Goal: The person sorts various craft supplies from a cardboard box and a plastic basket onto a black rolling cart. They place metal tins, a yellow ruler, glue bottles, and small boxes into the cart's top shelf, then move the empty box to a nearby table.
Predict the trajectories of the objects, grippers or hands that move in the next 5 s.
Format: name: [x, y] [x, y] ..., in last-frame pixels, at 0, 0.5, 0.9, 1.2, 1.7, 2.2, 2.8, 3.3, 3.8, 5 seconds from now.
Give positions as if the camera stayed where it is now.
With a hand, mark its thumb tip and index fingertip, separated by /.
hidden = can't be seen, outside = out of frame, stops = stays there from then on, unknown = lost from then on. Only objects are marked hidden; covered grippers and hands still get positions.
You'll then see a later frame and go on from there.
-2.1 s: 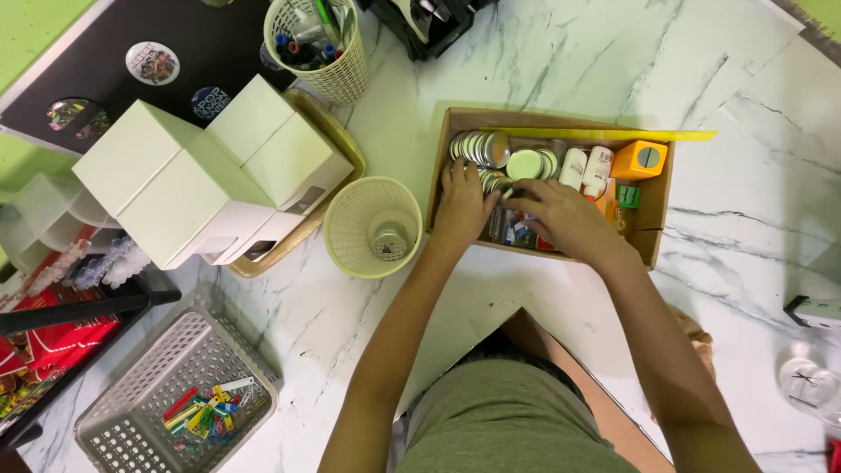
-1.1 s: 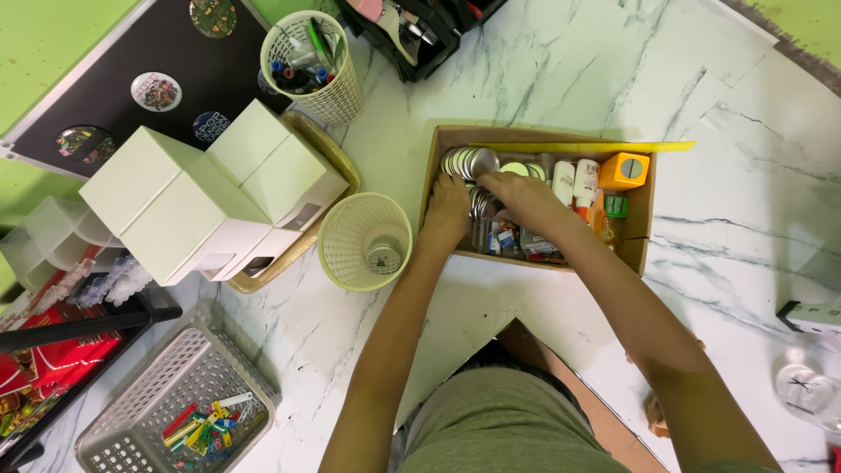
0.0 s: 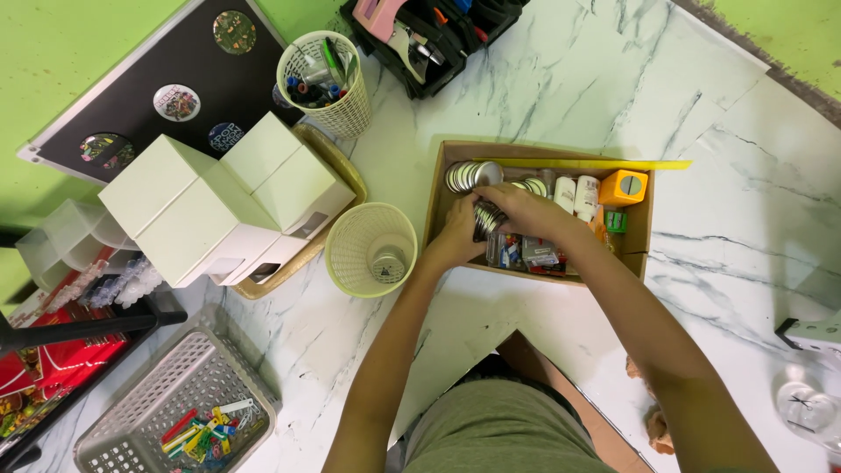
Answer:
stack of round metal lids: [488, 218] [485, 216] [455, 207] [379, 223] [379, 240] [381, 244] [380, 245] [368, 248] stops
stack of round metal lids with pale top: [530, 188] [530, 188] [530, 188] [530, 188] [530, 188] [530, 188] [530, 188] [506, 195] [513, 201] [415, 208]
left hand: [488, 244]/[476, 194] [481, 239]/[488, 207] [467, 226]/[459, 179] [408, 239]/[376, 197] [385, 268]/[377, 227] [393, 252]/[382, 231] [379, 231]/[372, 242] [474, 234]/[476, 210] [493, 208]/[476, 180] [403, 221]/[395, 191]
right hand: [499, 231]/[476, 191] [497, 227]/[477, 196] [475, 220]/[461, 185] [413, 236]/[389, 191] [386, 246]/[371, 222] [387, 252]/[370, 233] [398, 247]/[382, 229] [498, 187]/[501, 171] [510, 213]/[531, 186] [430, 211]/[406, 168]

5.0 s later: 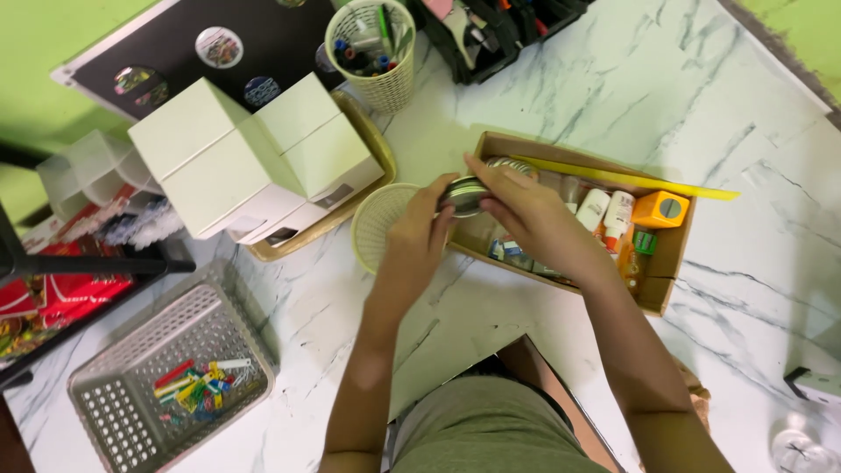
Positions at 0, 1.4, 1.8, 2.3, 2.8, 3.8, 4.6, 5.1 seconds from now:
stack of round metal lids with pale top: [464, 197] [418, 237] [429, 113] stops
stack of round metal lids: [515, 168] [515, 168] [507, 174] [510, 177] [513, 184] [525, 185] [388, 243] [393, 242]
left hand: [452, 209]/[450, 176] [382, 250]/[381, 209] [507, 245]/[515, 218] [528, 192]/[492, 169] [524, 204]/[502, 174] [517, 200]/[510, 160] [355, 237]/[340, 209] [373, 242]/[348, 202]
right hand: [483, 203]/[469, 155] [417, 225]/[408, 224] [523, 196]/[523, 180] [528, 198]/[540, 167] [526, 205]/[533, 169] [525, 208]/[529, 169] [384, 254]/[364, 215] [409, 262]/[373, 233]

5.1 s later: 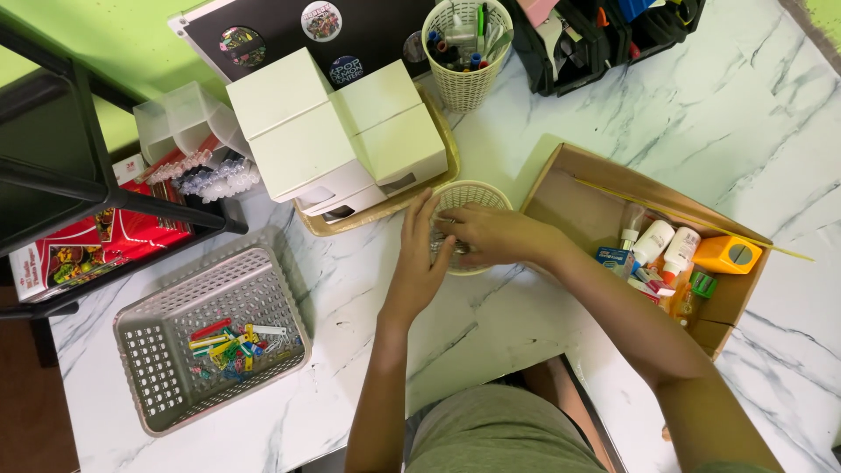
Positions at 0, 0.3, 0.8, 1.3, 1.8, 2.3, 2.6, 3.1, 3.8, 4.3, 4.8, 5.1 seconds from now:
stack of round metal lids: [455, 242] [448, 240] [457, 232] [490, 139] stops
round cream plastic basket: [468, 227] [468, 227] [463, 223] [490, 187] [504, 109] [504, 119] stops
yellow ruler: [689, 218] [689, 218] [689, 218] [689, 218] [689, 218] [689, 218] [689, 218] [689, 218] [673, 196] [711, 9] outside outside
open cardboard box: [640, 250] [640, 250] [640, 250] [640, 250] [640, 250] [640, 250] [643, 258] [633, 253] [624, 269] stops
left hand: [452, 237]/[436, 194] [450, 231]/[435, 192] [495, 277]/[449, 187] [513, 229]/[479, 156] [523, 149]/[497, 72] [571, 181]/[572, 142] [635, 267]/[641, 241] [623, 309]/[641, 253] [640, 230]/[648, 187] [600, 80]/[602, 40] [496, 60]/outside [458, 20]/outside
right hand: [472, 264]/[442, 229] [466, 265]/[441, 237] [476, 245]/[475, 240] [527, 181]/[523, 162] [544, 97]/[537, 80] [605, 178]/[604, 154] [708, 266]/[719, 251] [725, 270]/[779, 245] [714, 192]/[718, 188] outside outside outside

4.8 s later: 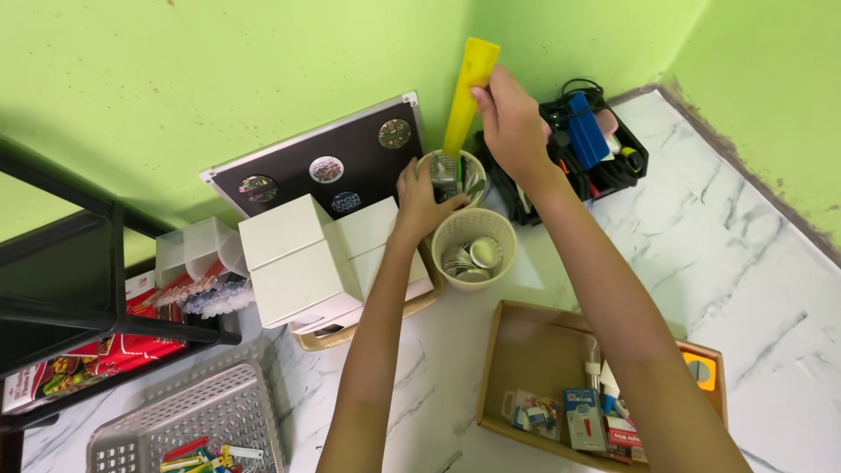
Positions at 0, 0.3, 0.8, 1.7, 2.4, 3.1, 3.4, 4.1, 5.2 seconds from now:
yellow ruler: [467, 99] [455, 112] [448, 131] [455, 146] stops
glue bottle with blue cap: [610, 381] [610, 381] [610, 381] [610, 381] [617, 393] [588, 376] [612, 382] [588, 382] [531, 394]
glue bottle with orange cap: hidden hidden hidden hidden [659, 372] [646, 387] [638, 376] [589, 346] [509, 360]
small blue and grey box: [583, 419] [583, 419] [583, 419] [583, 419] [583, 419] [583, 419] [583, 419] [583, 419] [533, 427]
left hand: [463, 201]/[427, 154] [433, 169]/[427, 141] [442, 171]/[436, 148] [589, 388]/[610, 386] [616, 385]/[624, 394] [577, 382]/[601, 379] [601, 397]/[622, 376] [584, 393]/[592, 363] [531, 405]/[529, 379]
right hand: [477, 88]/[488, 90] [461, 100]/[463, 92] [450, 145]/[453, 122] [645, 403]/[634, 382] [653, 405]/[645, 389] [658, 401]/[656, 382] [649, 392]/[650, 373] [612, 404]/[621, 390] [526, 429]/[532, 393]

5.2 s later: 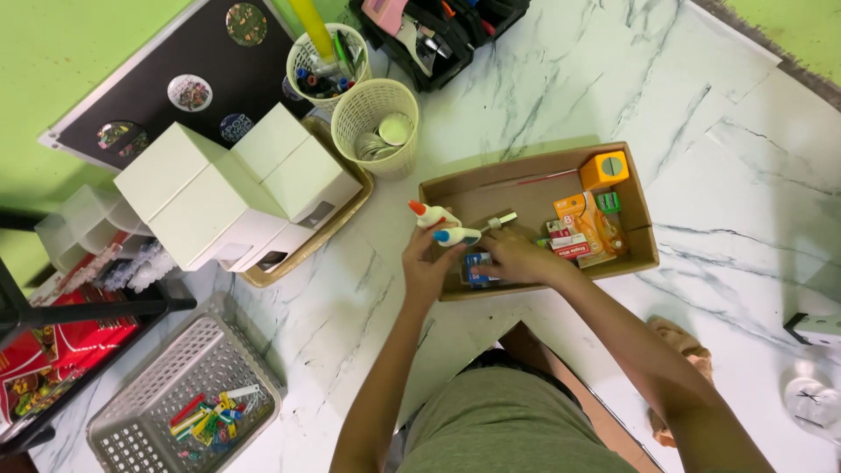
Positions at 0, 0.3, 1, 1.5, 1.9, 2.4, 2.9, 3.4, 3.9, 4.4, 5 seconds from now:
glue bottle with blue cap: [459, 236] [459, 241] [331, 310] outside outside outside outside outside outside outside outside
glue bottle with orange cap: [435, 217] [434, 226] [294, 296] outside outside outside outside outside outside outside outside
small blue and grey box: [481, 269] [494, 278] [394, 269] [2, 365] outside outside outside outside outside stops
clear pack of colorful pins: hidden hidden [383, 299] outside outside outside outside outside outside stops
left hand: [464, 247]/[455, 224] [464, 251]/[451, 229] [347, 325]/[327, 299] outside outside outside outside outside outside outside outside
right hand: [475, 273]/[474, 242] [478, 289]/[476, 258] [380, 247]/[362, 248] outside outside outside outside outside outside outside outside

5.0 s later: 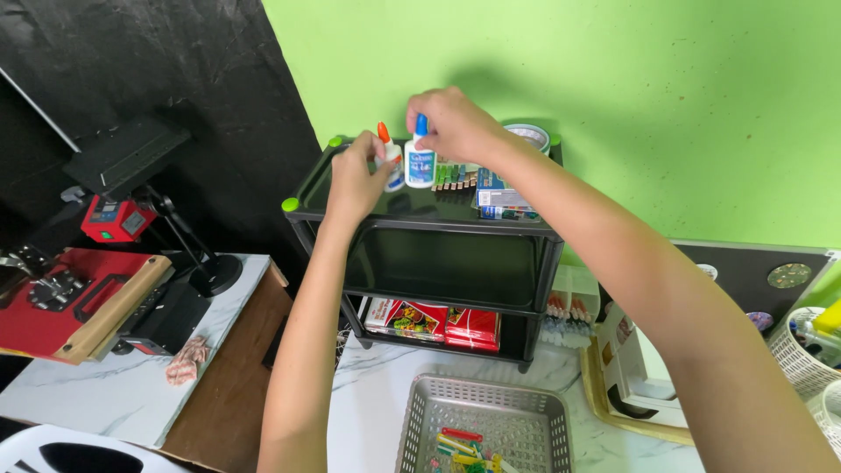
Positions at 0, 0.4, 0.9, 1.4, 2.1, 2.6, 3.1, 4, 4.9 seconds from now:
glue bottle with blue cap: [419, 160] [431, 146] [431, 143] [430, 140] [429, 106] [429, 106] hidden hidden hidden
glue bottle with orange cap: [390, 163] [407, 142] [408, 139] [408, 135] [407, 105] [407, 105] hidden hidden hidden
left hand: [392, 163]/[378, 157] [406, 142]/[393, 127] [411, 150]/[395, 134] [409, 150]/[396, 131] [448, 169]/[438, 145] [799, 450]/[807, 419] outside outside outside
right hand: [418, 147]/[414, 130] [432, 127]/[422, 116] [434, 119]/[422, 106] [438, 126]/[423, 108] [460, 184]/[454, 143] outside/[839, 416] outside outside outside

